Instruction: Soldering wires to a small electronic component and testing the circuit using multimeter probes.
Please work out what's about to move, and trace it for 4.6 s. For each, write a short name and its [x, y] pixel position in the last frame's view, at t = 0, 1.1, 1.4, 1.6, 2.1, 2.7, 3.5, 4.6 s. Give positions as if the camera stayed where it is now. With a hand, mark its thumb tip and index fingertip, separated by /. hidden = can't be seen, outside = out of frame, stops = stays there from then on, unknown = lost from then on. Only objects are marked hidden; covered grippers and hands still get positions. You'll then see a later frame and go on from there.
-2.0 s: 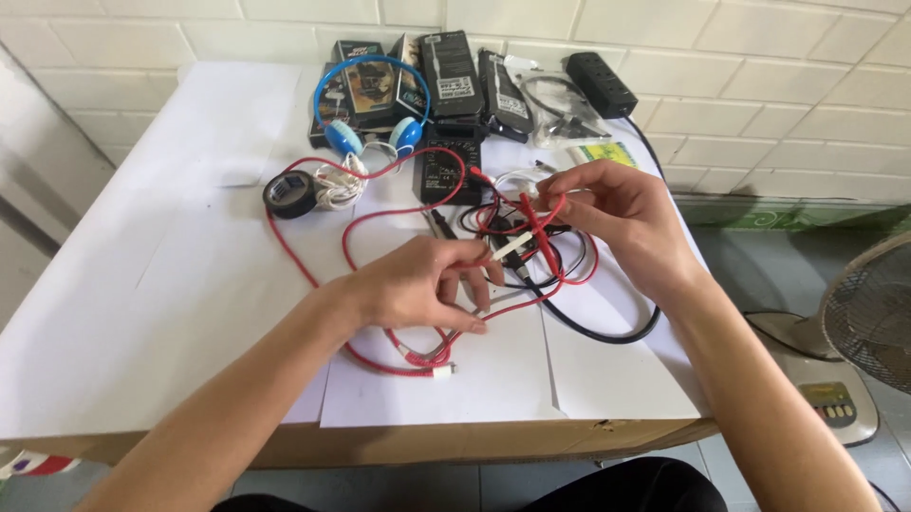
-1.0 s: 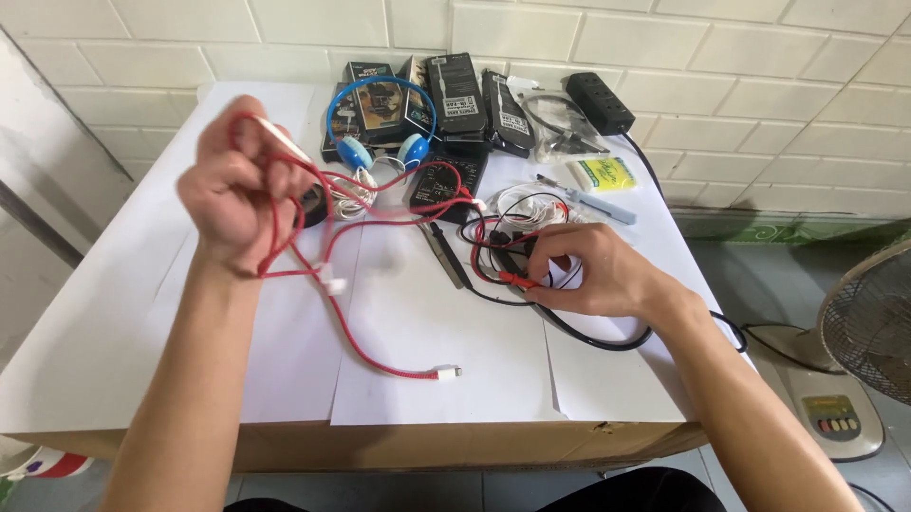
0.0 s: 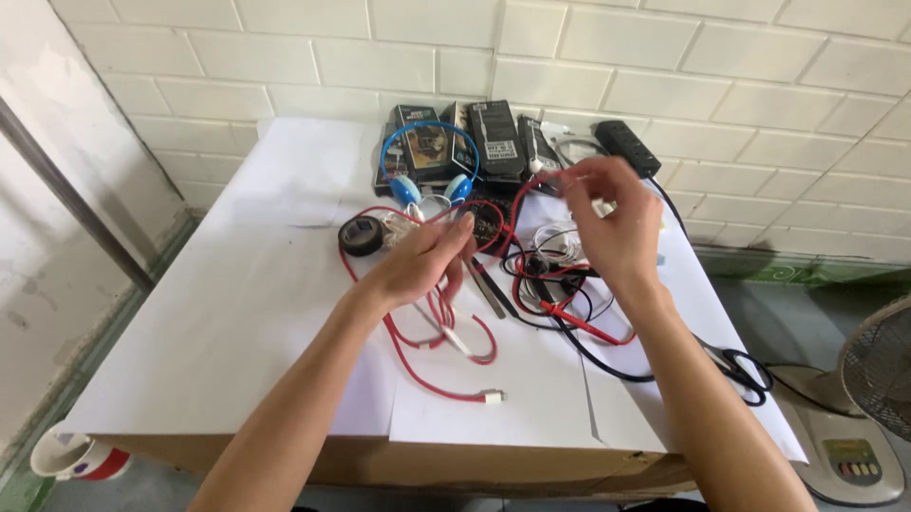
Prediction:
red-cabled earphones with white earbuds: [434, 306] [428, 305] [426, 309] [421, 307] [421, 309] [417, 310] [427, 323] [453, 301]
metal tweezers: [485, 290] [485, 290] [485, 290] [485, 290] [472, 280] [509, 274] [518, 250] [572, 232]
left hand: [470, 226]/[474, 272] [445, 237]/[440, 251] [433, 256]/[437, 257] [425, 253]/[428, 260] [419, 255]/[421, 266] [441, 242]/[439, 251] [376, 315]/[364, 313] [535, 275]/[539, 273]
right hand: [565, 182]/[566, 173] [570, 274]/[549, 259] [552, 280]/[530, 269] [546, 303]/[504, 288] [491, 296]/[489, 293] [506, 264]/[508, 257] [520, 236]/[516, 264] [573, 241]/[562, 232]

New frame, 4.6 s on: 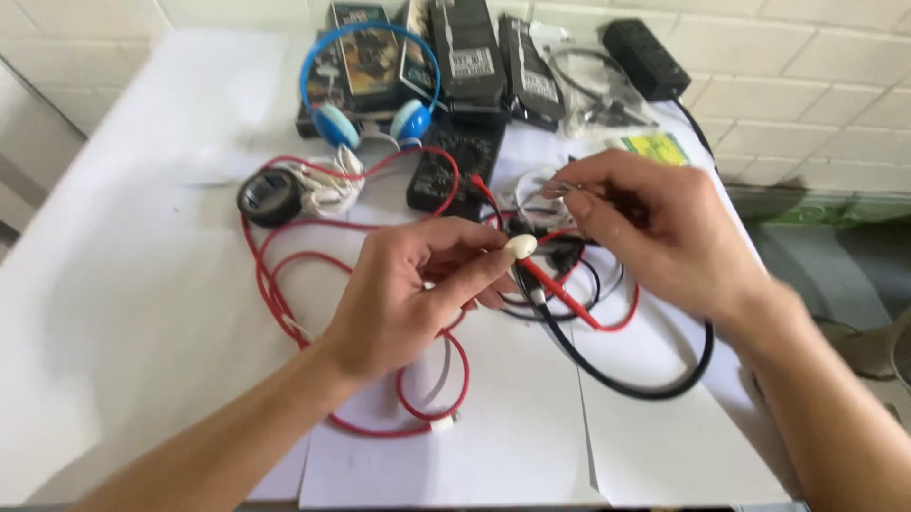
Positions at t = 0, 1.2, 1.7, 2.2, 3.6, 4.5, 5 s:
metal tweezers: [569, 189] [604, 200] [540, 223] [540, 222] [531, 219] [529, 233] [529, 228]
left hand: [509, 264]/[518, 255] [489, 237]/[522, 272] [481, 231]/[512, 255] [480, 229]/[511, 246] [475, 211]/[500, 196] [473, 230]/[486, 197] [486, 230]/[493, 207]
right hand: [571, 203]/[554, 188] [614, 236]/[603, 161] [548, 247]/[559, 224] [550, 235]/[557, 223] [537, 236]/[528, 213] [536, 246]/[529, 225] [529, 240]/[528, 224]

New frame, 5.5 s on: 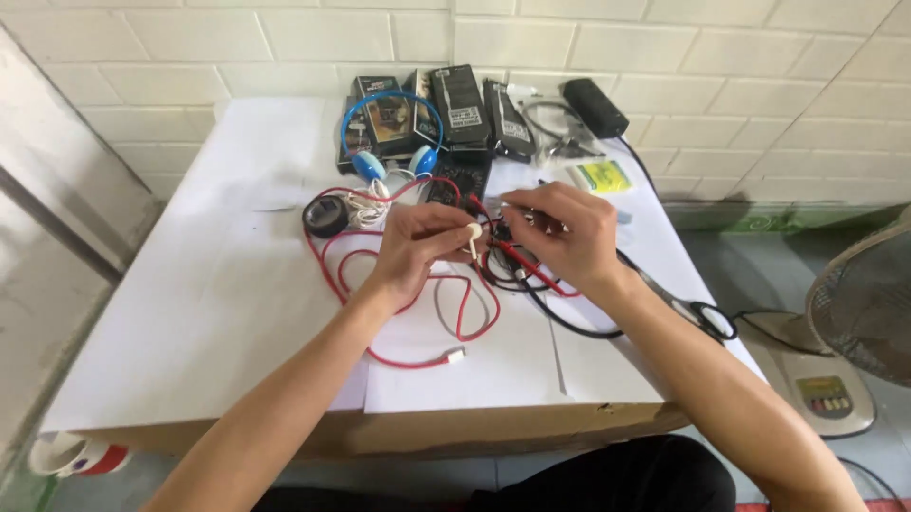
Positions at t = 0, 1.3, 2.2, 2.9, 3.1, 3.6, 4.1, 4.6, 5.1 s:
metal tweezers: [512, 209] [519, 218] [509, 221] [509, 222] [508, 223] [509, 222] [507, 223] [514, 221] [571, 211]
left hand: [473, 232]/[476, 222] [478, 215]/[482, 205] [481, 221]/[488, 207] [481, 221]/[489, 207] [481, 221]/[489, 206] [478, 220]/[487, 206] [480, 222]/[488, 209] [485, 221]/[485, 205] [478, 216]/[477, 199]
right hand: [507, 211]/[507, 198] [518, 219]/[511, 209] [516, 231]/[508, 221] [513, 230]/[507, 221] [513, 230]/[507, 222] [518, 229]/[512, 220] [511, 232]/[505, 222] [523, 221]/[520, 212] [577, 211]/[573, 197]

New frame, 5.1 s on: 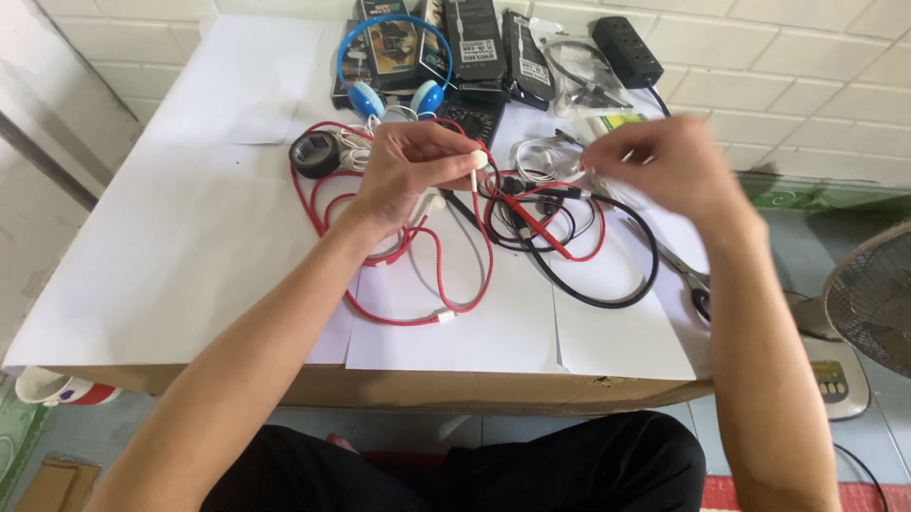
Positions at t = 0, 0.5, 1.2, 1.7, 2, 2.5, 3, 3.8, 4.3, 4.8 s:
metal tweezers: [587, 165] [724, 180] [723, 177] [570, 132] [522, 158] [507, 173] stops
left hand: [480, 162]/[481, 142] [486, 170]/[484, 149] [476, 165]/[475, 148] [477, 172]/[486, 143] [473, 167]/[480, 145] [477, 176]/[486, 156] stops
right hand: [593, 165]/[589, 149] [718, 182]/[727, 174] [728, 197]/[718, 187] [560, 144]/[560, 114] [523, 164]/[519, 146] [509, 179]/[502, 167] stops

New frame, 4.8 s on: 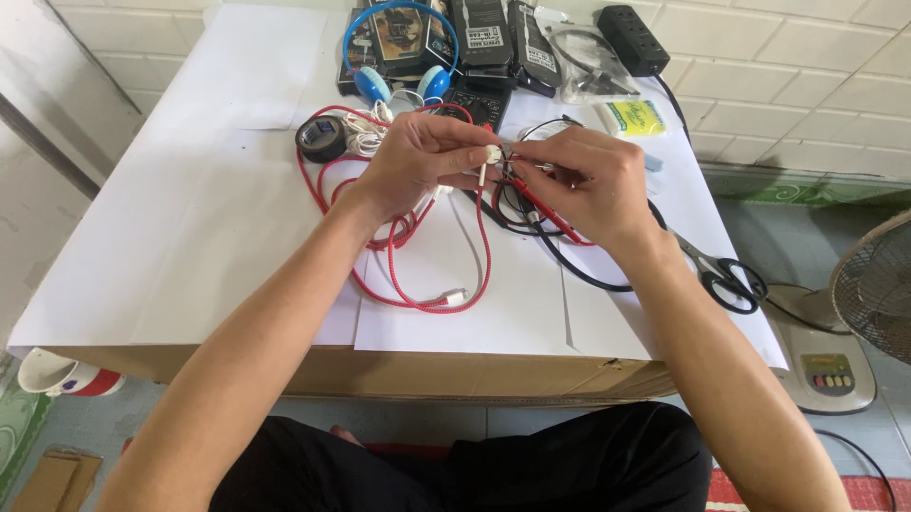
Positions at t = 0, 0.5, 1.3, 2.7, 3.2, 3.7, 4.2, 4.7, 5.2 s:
metal tweezers: [518, 156] [517, 163] [518, 157] [517, 163] [521, 151] [529, 152] [528, 148] [540, 134] [529, 148]
left hand: [487, 158]/[500, 140] [487, 161]/[499, 144] [486, 163]/[499, 144] [483, 158]/[495, 135] [481, 165]/[490, 129] [484, 159]/[485, 113] [482, 146]/[477, 110] [466, 123]/[478, 96] [481, 148]/[495, 128]
right hand: [522, 167]/[514, 149] [520, 169]/[512, 156] [524, 163]/[512, 154] [518, 170]/[513, 167] [520, 160]/[518, 155] [527, 158]/[517, 146] [532, 156]/[522, 146] [536, 142]/[530, 122] [531, 154]/[525, 140]

